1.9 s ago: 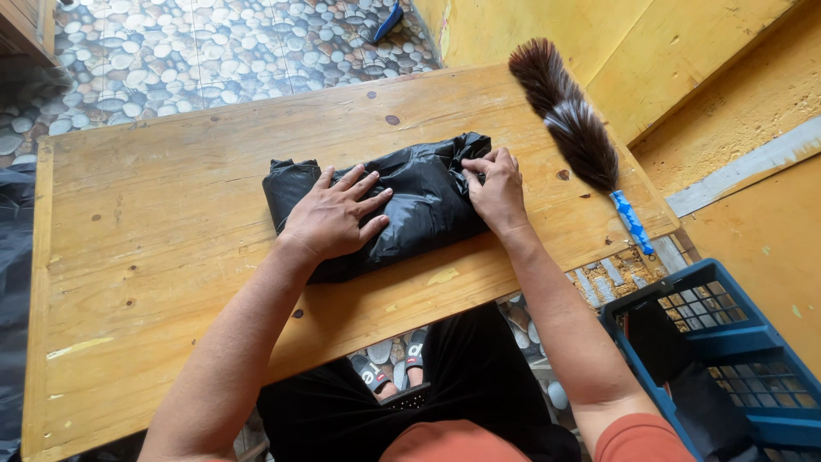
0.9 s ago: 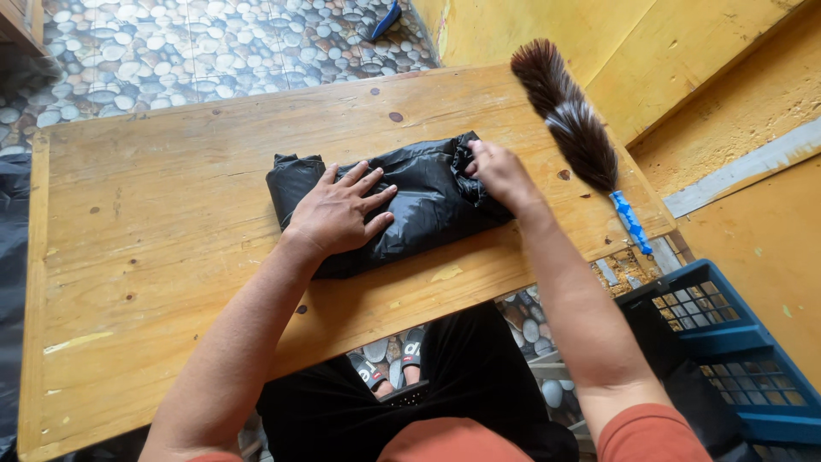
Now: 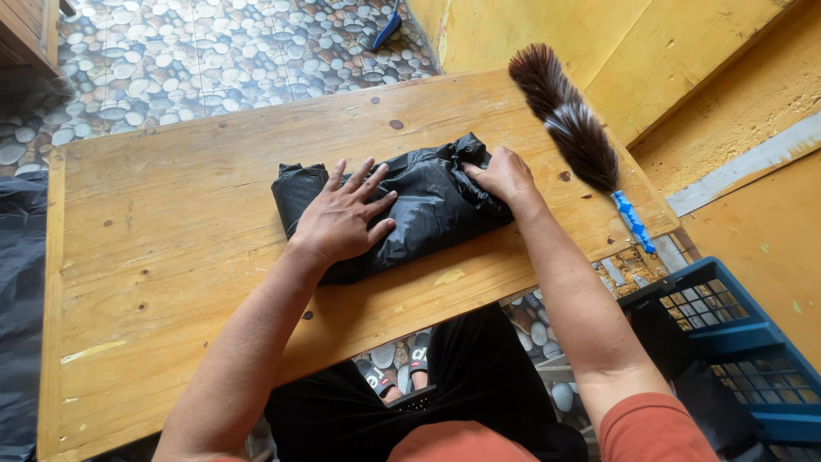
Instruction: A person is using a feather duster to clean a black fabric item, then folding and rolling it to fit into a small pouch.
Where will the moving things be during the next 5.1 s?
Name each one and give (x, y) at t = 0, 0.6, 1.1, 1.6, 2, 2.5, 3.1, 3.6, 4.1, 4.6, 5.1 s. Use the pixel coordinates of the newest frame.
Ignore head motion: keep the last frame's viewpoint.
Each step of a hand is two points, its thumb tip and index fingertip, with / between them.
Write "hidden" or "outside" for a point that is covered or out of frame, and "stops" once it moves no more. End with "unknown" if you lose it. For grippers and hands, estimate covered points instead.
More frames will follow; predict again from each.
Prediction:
folded black waterproof fabric: (395, 208) (388, 210) (379, 212) (374, 210) (371, 213) (372, 215) (358, 220) (355, 219) (357, 217) (355, 216) (360, 213)
left hand: (397, 230)/(398, 204) (386, 236)/(428, 223) (392, 231)/(422, 227) (390, 230)/(421, 224) (391, 232)/(420, 197) (394, 233)/(422, 196) (397, 194)/(404, 187) (401, 204)/(389, 165) (373, 158)/(392, 148) (340, 201)/(284, 167) (363, 214)/(288, 168)
right hand: (463, 174)/(490, 174) (468, 159)/(472, 151) (428, 187)/(454, 156) (440, 193)/(428, 163) (430, 207)/(420, 178) (431, 201)/(461, 186) (430, 228)/(433, 191) (388, 249)/(401, 202) (330, 271)/(390, 205) (333, 264)/(384, 209) (395, 221)/(395, 213)

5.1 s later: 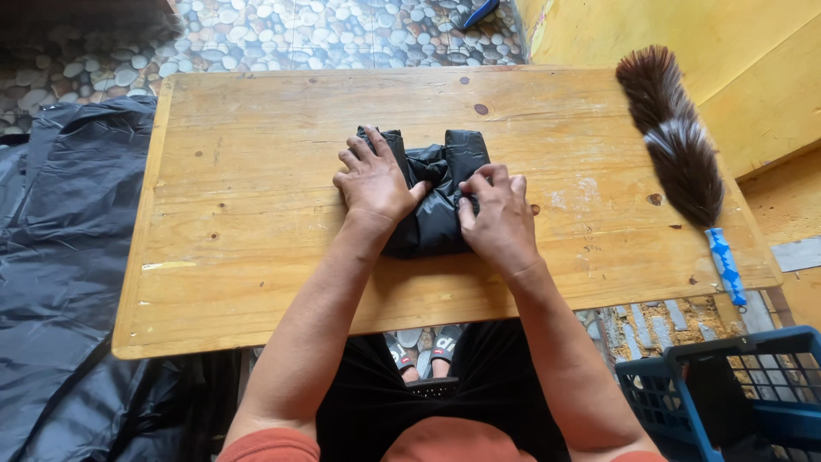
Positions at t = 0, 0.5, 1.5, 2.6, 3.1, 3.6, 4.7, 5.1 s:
folded black waterproof fabric: (430, 195) (423, 190) (405, 186) (427, 143) (434, 152) (440, 153) (436, 166) (433, 167)
left hand: (432, 197)/(369, 136) (428, 195)/(368, 136) (350, 144)/(351, 166) (383, 135)/(367, 113) (418, 135)/(385, 133) (430, 143)/(402, 142) (417, 130)/(382, 102) (456, 143)/(427, 135)
right hand: (464, 211)/(465, 202) (447, 210)/(483, 172) (397, 270)/(403, 179) (466, 156)/(480, 130) (467, 123)/(472, 117) (462, 119)/(475, 140) (460, 132)/(470, 161) (456, 134)/(469, 161)

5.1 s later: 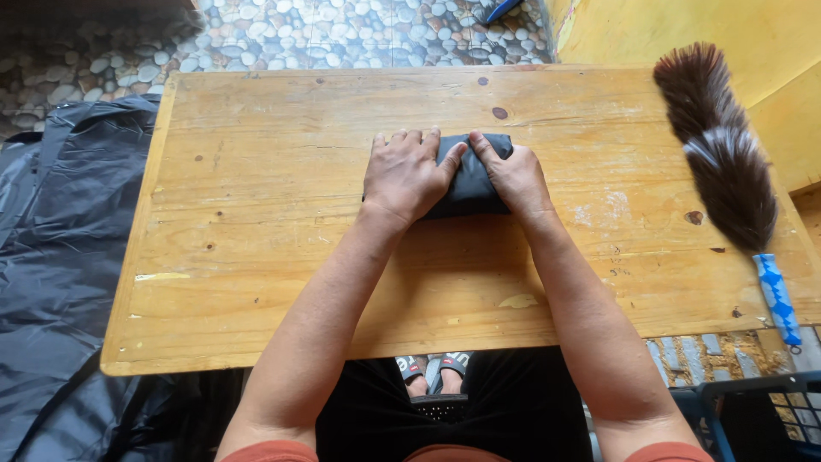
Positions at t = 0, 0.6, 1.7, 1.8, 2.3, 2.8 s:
left hand: (468, 152)/(438, 142) (452, 156)/(437, 145) (440, 155)/(428, 129) (441, 155)/(424, 121) (414, 128)/(408, 99) (400, 179)/(377, 189)
right hand: (470, 141)/(484, 170) (442, 145)/(448, 142) (444, 148)/(452, 129) (437, 147)/(452, 130) (426, 164)/(434, 141) (424, 161)/(437, 142)

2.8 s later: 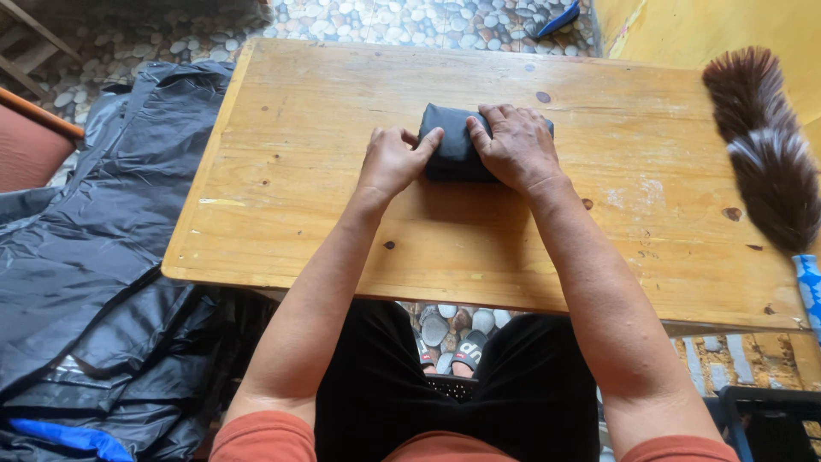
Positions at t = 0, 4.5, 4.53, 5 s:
black pouch with blue zipper: hidden outside outside (119, 300)
left hand: (444, 140)/(420, 152) outside outside (46, 238)/(96, 235)

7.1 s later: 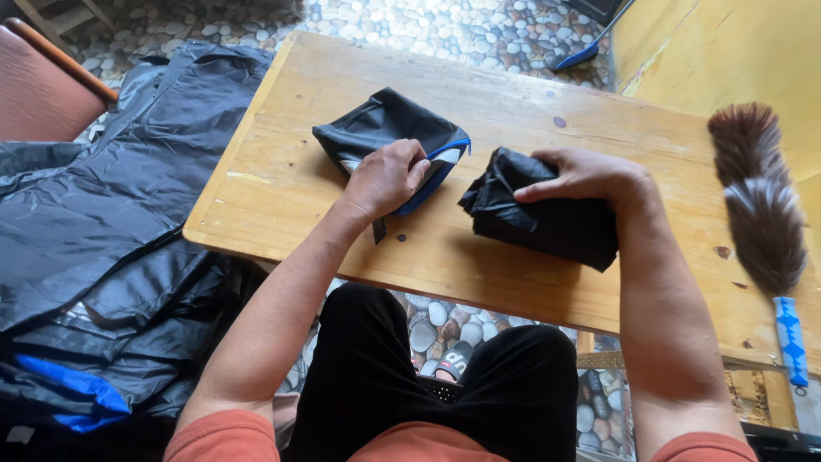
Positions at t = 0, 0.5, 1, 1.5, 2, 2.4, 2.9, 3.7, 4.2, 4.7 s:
folded black waterproof fabric: (541, 209) (515, 216) (508, 200) (503, 204) (509, 203) (507, 202) (511, 203) (511, 207) (515, 208) (519, 207)
black pouch with blue zipper: (391, 144) (401, 144) (402, 151) (392, 136) (436, 143) (429, 148) (424, 153) (435, 148) (451, 145) (454, 150)
left hand: (428, 171)/(421, 172) (439, 169)/(435, 172) (440, 165)/(445, 162) (450, 156)/(452, 152) (434, 189)/(394, 177) (428, 202)/(427, 198) (442, 209)/(434, 205) (465, 222)/(452, 215) (484, 181)/(475, 168) (483, 183)/(466, 172)
right hand: (513, 214)/(526, 198) (491, 215)/(493, 140) (487, 191)/(485, 120) (477, 195)/(475, 123) (488, 190)/(486, 150) (486, 188)/(487, 153) (491, 179)/(494, 158) (496, 163)/(497, 151) (498, 168)/(512, 146) (498, 172)/(508, 138)

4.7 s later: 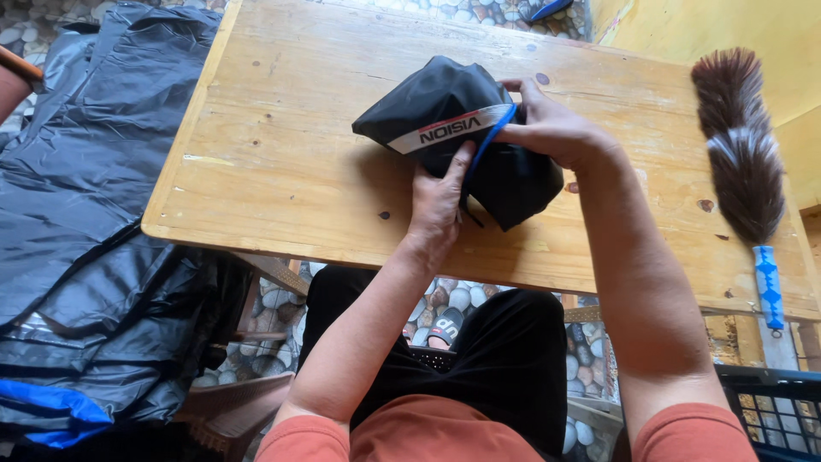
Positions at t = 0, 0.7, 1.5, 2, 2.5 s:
folded black waterproof fabric: (508, 173) (505, 159) (549, 121) (600, 119) (612, 117)
black pouch with blue zipper: (436, 115) (423, 101) (454, 112) (494, 132) (505, 137)
left hand: (469, 151)/(449, 139) (473, 158)/(450, 136) (500, 171)/(488, 166) (475, 126)/(462, 99) (481, 153)/(468, 129)
right hand: (485, 138)/(493, 98) (505, 147)/(509, 125) (525, 141)/(514, 114) (535, 144)/(545, 131) (546, 145)/(555, 147)

